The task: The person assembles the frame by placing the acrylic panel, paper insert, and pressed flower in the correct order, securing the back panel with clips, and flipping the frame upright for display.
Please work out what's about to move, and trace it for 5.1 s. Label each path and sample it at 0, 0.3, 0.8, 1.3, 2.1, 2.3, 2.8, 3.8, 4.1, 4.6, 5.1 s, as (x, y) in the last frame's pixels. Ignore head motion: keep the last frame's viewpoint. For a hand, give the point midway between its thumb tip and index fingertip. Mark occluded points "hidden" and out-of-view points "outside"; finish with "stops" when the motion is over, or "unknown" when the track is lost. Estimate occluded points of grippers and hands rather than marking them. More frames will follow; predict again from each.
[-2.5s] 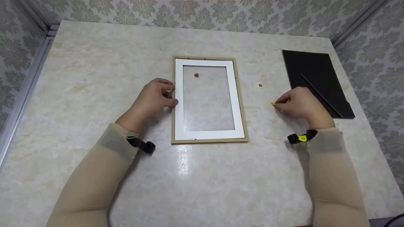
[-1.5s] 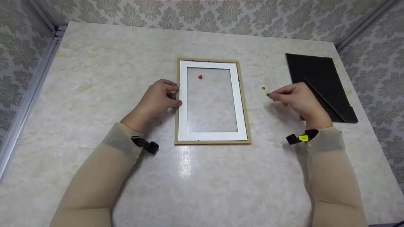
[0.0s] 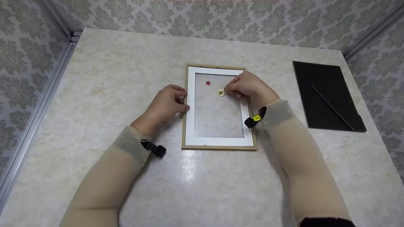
white pressed daisy: (270, 95) (270, 95) (270, 95) (270, 95) (270, 96) (268, 95) (260, 93) (230, 110) stops
right hand: (223, 91) (230, 89) (268, 83) (268, 92) (265, 94) (264, 93) (257, 92) (227, 110) (229, 106) (250, 85) (270, 79)

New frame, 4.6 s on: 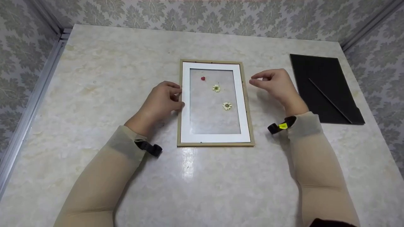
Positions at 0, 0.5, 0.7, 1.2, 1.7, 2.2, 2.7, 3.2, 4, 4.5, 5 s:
pale orange pressed flower: (271, 80) (271, 80) (271, 80) (271, 80) (271, 81) (271, 81) (267, 78) (255, 78) (220, 92) (205, 99) (205, 104)
right hand: (246, 80) (266, 73) (269, 76) (268, 80) (267, 81) (267, 81) (264, 78) (252, 77) (218, 92) (202, 98) (216, 93)

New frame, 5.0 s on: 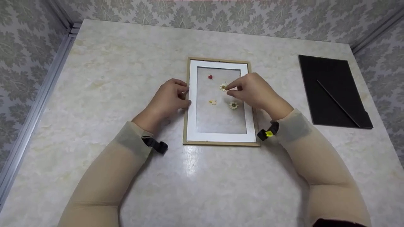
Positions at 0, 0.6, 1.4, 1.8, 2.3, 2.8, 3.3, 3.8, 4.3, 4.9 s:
black back panel: (334, 90) (334, 90) (331, 90) (323, 88) (313, 86) (303, 90) (299, 84) (293, 70) (269, 69) (241, 84)
right hand: (223, 92) (291, 85) (341, 98) (342, 93) (340, 89) (323, 91) (325, 86) (316, 78) (295, 77) (269, 91)

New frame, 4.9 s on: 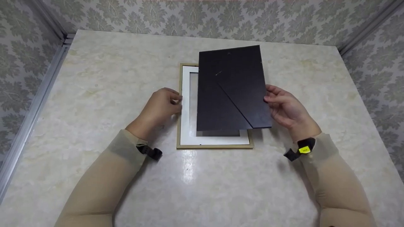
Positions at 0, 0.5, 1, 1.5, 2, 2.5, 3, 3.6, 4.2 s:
black back panel: (232, 87) (218, 98) (215, 100) (214, 102) stops
right hand: (260, 93) (246, 101) (242, 103) (241, 101) (238, 106) (237, 107) (239, 106) (239, 107) (242, 110)

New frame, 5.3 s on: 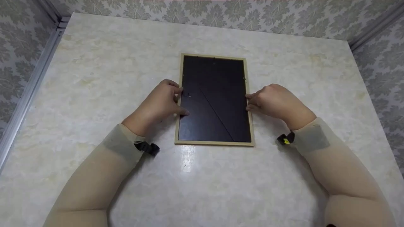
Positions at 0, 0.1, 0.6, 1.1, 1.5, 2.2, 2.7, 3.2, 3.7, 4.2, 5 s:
right hand: (244, 106) (245, 106) (244, 104) (239, 84) (240, 84) (239, 85) (239, 85) (238, 84) (237, 84) (237, 85) (202, 137)

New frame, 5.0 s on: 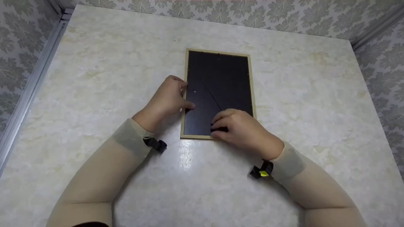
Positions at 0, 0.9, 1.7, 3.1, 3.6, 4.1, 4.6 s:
black back panel: (219, 93) (219, 93) (219, 93) (219, 93) (224, 97) (230, 107) (231, 107)
wooden picture frame with white mat: (219, 93) (219, 93) (219, 93) (219, 93) (224, 97) (230, 107) (231, 107)
left hand: (188, 98) (190, 100) (191, 100) (190, 98) (193, 101) (196, 117) (201, 97)
right hand: (207, 132) (207, 136) (207, 135) (211, 115) (222, 103) (236, 72) (226, 68)

